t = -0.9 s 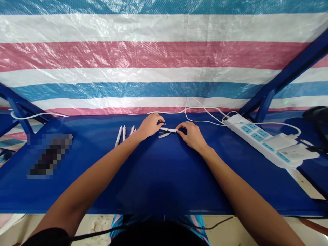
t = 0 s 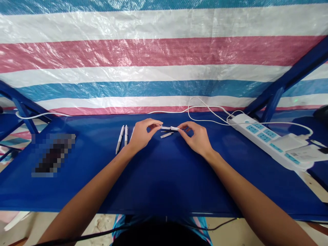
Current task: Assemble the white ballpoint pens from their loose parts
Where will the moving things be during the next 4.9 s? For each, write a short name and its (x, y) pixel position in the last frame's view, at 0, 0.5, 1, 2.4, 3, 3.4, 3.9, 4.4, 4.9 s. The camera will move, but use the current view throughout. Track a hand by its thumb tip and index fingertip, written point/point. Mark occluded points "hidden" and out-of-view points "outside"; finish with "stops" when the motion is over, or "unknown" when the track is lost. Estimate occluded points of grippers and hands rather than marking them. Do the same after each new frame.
small white pen plunger: (161, 125) (166, 137) (166, 137) (167, 141) stops
left hand: (160, 126)/(162, 126) (161, 134)/(162, 134) (161, 136)/(163, 137) (164, 139)/(167, 141) (165, 141)/(167, 142) (165, 142)/(167, 142) (167, 144)/(162, 147) (161, 134)/(163, 138) (170, 127)/(173, 128)
right hand: (177, 129)/(176, 130) (171, 136)/(169, 138) (171, 137)/(170, 140) (167, 140)/(168, 145) (166, 142)/(168, 147) (167, 142)/(168, 146) (165, 144)/(166, 148) (167, 143)/(168, 147) (169, 143)/(170, 147)

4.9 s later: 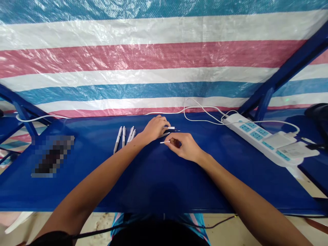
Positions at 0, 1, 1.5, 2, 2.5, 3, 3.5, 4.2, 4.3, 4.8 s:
white pen barrel: (168, 128) (154, 130) (158, 136) (159, 139) (156, 137) stops
grey pen grip with tip: (163, 135) (163, 135) (163, 135) (163, 135) (163, 135) (172, 156) (167, 142) stops
small white pen plunger: (163, 143) (173, 133) (169, 135) (167, 138) hidden hidden hidden hidden hidden hidden
left hand: (166, 127)/(170, 129) (152, 130)/(156, 128) (155, 137)/(160, 136) (158, 140)/(162, 139) (156, 138)/(161, 136) stops
right hand: (164, 143)/(166, 147) (170, 134)/(171, 136) (168, 136)/(168, 137) (166, 138)/(163, 138) (168, 149)/(173, 148) (169, 157)/(171, 156) (165, 143)/(165, 143) (172, 136)/(171, 136) (176, 133)/(174, 132) (176, 134)/(174, 134)

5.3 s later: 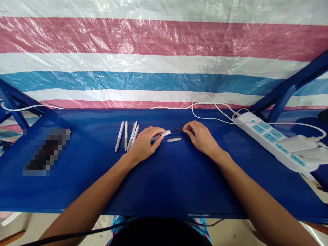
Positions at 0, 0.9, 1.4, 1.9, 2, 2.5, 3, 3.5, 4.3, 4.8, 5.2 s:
white pen barrel: (162, 135) (158, 130) (160, 132) (162, 134) (163, 134) (163, 136) (163, 136) (162, 134) (159, 131) stops
black ink refill: (177, 131) (177, 127) (175, 130) (173, 133) (173, 133) (174, 135) (173, 135) (172, 130) (167, 123) stops
left hand: (162, 136)/(166, 134) (156, 130)/(160, 128) (159, 131)/(163, 130) (161, 134)/(165, 132) (161, 135)/(166, 133) (162, 137)/(167, 136) (162, 136)/(167, 137) (160, 135)/(164, 136) (159, 133)/(161, 130) stops
right hand: (184, 130)/(183, 132) (186, 127)/(185, 129) (183, 128)/(181, 131) (180, 131)/(177, 134) (179, 131)/(177, 134) (179, 130)/(178, 136) (178, 130)/(178, 135) (182, 128)/(180, 128) (163, 149)/(159, 142) (164, 150)/(156, 145) (163, 149)/(160, 151)

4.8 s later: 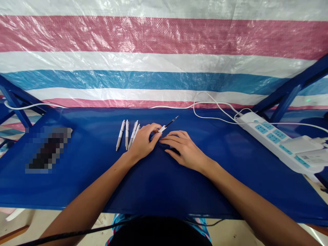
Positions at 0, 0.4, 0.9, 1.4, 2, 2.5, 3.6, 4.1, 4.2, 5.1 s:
black ink refill: (170, 123) (170, 124) (170, 124) (172, 128) (173, 129) (173, 130) (173, 133) (173, 133) (172, 133) (171, 128)
tiny metal pen spring: hidden hidden hidden (181, 124) (184, 126) (181, 128) (179, 132) (179, 132) (179, 132) (178, 127)
right hand: (165, 149)/(157, 144) (164, 148)/(161, 151) (174, 136)/(172, 140) (186, 125)/(180, 127) (188, 124)/(182, 126) (187, 126)/(180, 127) (181, 131)/(176, 132) (181, 131)/(176, 130) (181, 132)/(176, 130) (173, 146)/(173, 147)

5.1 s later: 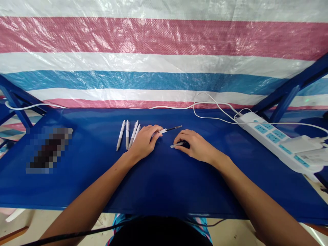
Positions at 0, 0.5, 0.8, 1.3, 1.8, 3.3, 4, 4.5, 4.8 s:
white pen barrel: (160, 132) (159, 130) (159, 130) (159, 130) (160, 131) (165, 137) (166, 138) (164, 134) (164, 135)
grey pen grip with tip: (177, 145) (190, 127) (190, 127) (190, 127) (188, 128) (180, 137) (180, 138) (179, 135) (179, 135)
left hand: (160, 132)/(163, 134) (158, 131)/(161, 132) (158, 131)/(162, 131) (158, 131)/(162, 131) (159, 131)/(163, 132) (165, 138)/(168, 138) stops
right hand: (174, 146)/(174, 147) (186, 128)/(186, 129) (187, 127)/(186, 127) (187, 127)/(186, 127) (185, 129)/(184, 128) (175, 137)/(173, 138) (175, 137)/(172, 140) (177, 135)/(179, 138) (177, 137)/(178, 137)

